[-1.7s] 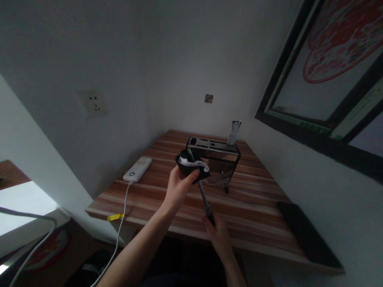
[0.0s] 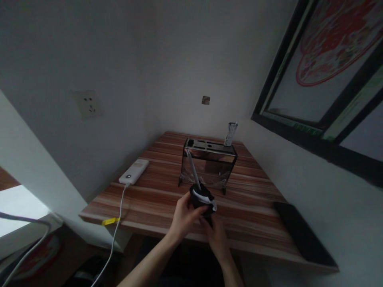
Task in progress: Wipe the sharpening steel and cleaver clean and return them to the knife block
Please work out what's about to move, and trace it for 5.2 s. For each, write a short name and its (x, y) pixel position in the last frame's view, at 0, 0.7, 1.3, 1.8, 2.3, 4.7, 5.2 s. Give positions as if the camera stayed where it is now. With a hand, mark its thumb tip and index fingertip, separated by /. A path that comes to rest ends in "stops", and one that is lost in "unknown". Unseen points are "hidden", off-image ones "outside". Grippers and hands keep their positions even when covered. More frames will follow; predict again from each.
sharpening steel with black handle: (200, 191) (196, 194) (191, 193) (190, 194) (190, 195) hidden (230, 124)
black and white cloth: (203, 199) (185, 171) (165, 153) (158, 150) (135, 153) (189, 209) (189, 209)
left hand: (208, 207)/(203, 195) (192, 177)/(189, 171) (171, 155)/(170, 149) (165, 151)/(162, 145) (144, 153)/(143, 147) (179, 160)/(180, 160) (179, 161)/(182, 161)

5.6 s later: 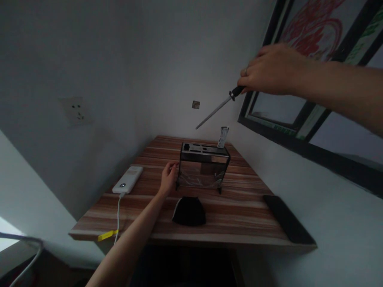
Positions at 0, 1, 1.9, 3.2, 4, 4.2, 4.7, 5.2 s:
sharpening steel with black handle: (226, 101) (217, 115) (218, 118) (204, 150) (202, 159) stops
right hand: (236, 90)/(248, 92) (222, 85)/(229, 90) (225, 90)/(231, 96) (207, 132)/(210, 134) (205, 142)/(207, 144) stops

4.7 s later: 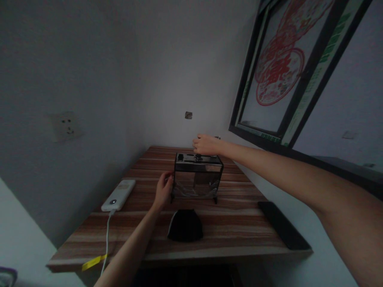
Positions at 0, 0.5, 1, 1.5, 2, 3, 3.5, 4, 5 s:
black and white cloth: (186, 226) (186, 226) (186, 226) (186, 226) (186, 226) (197, 221) stops
steel cleaver: (209, 171) (209, 171) (209, 171) (209, 171) (209, 171) (209, 169) (205, 171) (203, 170) (205, 136)
left hand: (172, 177)/(173, 174) (173, 177)/(173, 174) (172, 177)/(173, 174) (172, 177)/(174, 174) (165, 175)/(168, 173) (218, 149)/(218, 151) (220, 154)/(221, 149) (220, 150)/(221, 145) (211, 119)/(213, 118)
right hand: (197, 151)/(200, 152) (198, 151)/(200, 152) (197, 150)/(198, 152) (200, 158)/(198, 158) (186, 223)/(185, 212) (198, 205)/(196, 206) (222, 185)/(221, 182) stops

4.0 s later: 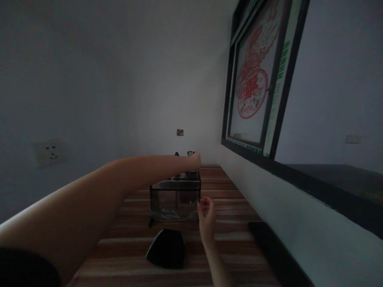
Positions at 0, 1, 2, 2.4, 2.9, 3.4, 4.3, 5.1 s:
black and white cloth: (167, 249) (167, 249) (167, 249) (167, 249) (173, 248) (174, 243) (179, 229) (151, 247)
steel cleaver: (189, 187) (185, 152) (139, 134) (158, 220) (156, 230) (166, 243) (179, 227) (183, 224)
left hand: (203, 165)/(204, 160) (188, 135)/(190, 135) (140, 161)/(137, 166) (145, 266)/(146, 274) (134, 282)/outside outside (154, 256)/(150, 264) (153, 266)/(145, 273)
right hand: (201, 203)/(203, 199) (200, 203)/(202, 199) (200, 204)/(202, 200) (201, 206)/(203, 202) (173, 239)/(177, 232) (171, 243)/(175, 235) (198, 242)/(197, 219) (165, 268)/(151, 248)

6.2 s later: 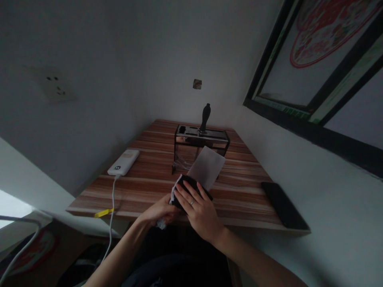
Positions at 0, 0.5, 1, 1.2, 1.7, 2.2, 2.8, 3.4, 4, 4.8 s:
black and white cloth: (189, 194) (188, 193) (190, 189) (195, 183) (210, 156) (206, 165) (187, 195) (197, 183) (209, 158) (205, 162)
steel cleaver: (200, 175) (199, 175) (199, 173) (202, 169) (196, 181) (193, 183) (197, 175) (202, 169) (196, 181) (194, 182)
left hand: (181, 212)/(178, 207) (182, 211)/(181, 204) (184, 204)/(174, 208) (184, 200)/(173, 209) (185, 203)/(176, 208) (185, 201)/(176, 207) (180, 208)/(176, 208) (184, 203)/(175, 208) stops
right hand: (187, 206)/(174, 193) (185, 206)/(173, 193) (187, 203)/(176, 187) (191, 196)/(181, 181) (207, 170)/(202, 152) (201, 178)/(196, 160) (184, 210)/(171, 191) (194, 198)/(182, 183) (208, 172)/(199, 158) (202, 177)/(193, 163)

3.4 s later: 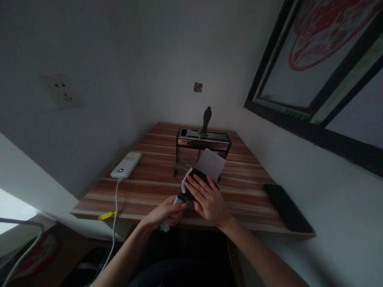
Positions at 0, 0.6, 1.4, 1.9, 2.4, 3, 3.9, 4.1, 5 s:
black and white cloth: (199, 184) (211, 160) (208, 164) (189, 194) (189, 196) (189, 195) (200, 171) (207, 161) (200, 175)
steel cleaver: (204, 171) (198, 183) (196, 183) (198, 175) (200, 177) (198, 176) (191, 186) (195, 181) (192, 187)
right hand: (196, 200)/(184, 184) (210, 174)/(201, 160) (204, 179)/(195, 164) (187, 209)/(176, 192) (185, 212)/(173, 197) (184, 210)/(174, 195) (197, 184)/(188, 169) (202, 173)/(195, 158) (194, 188)/(185, 173)

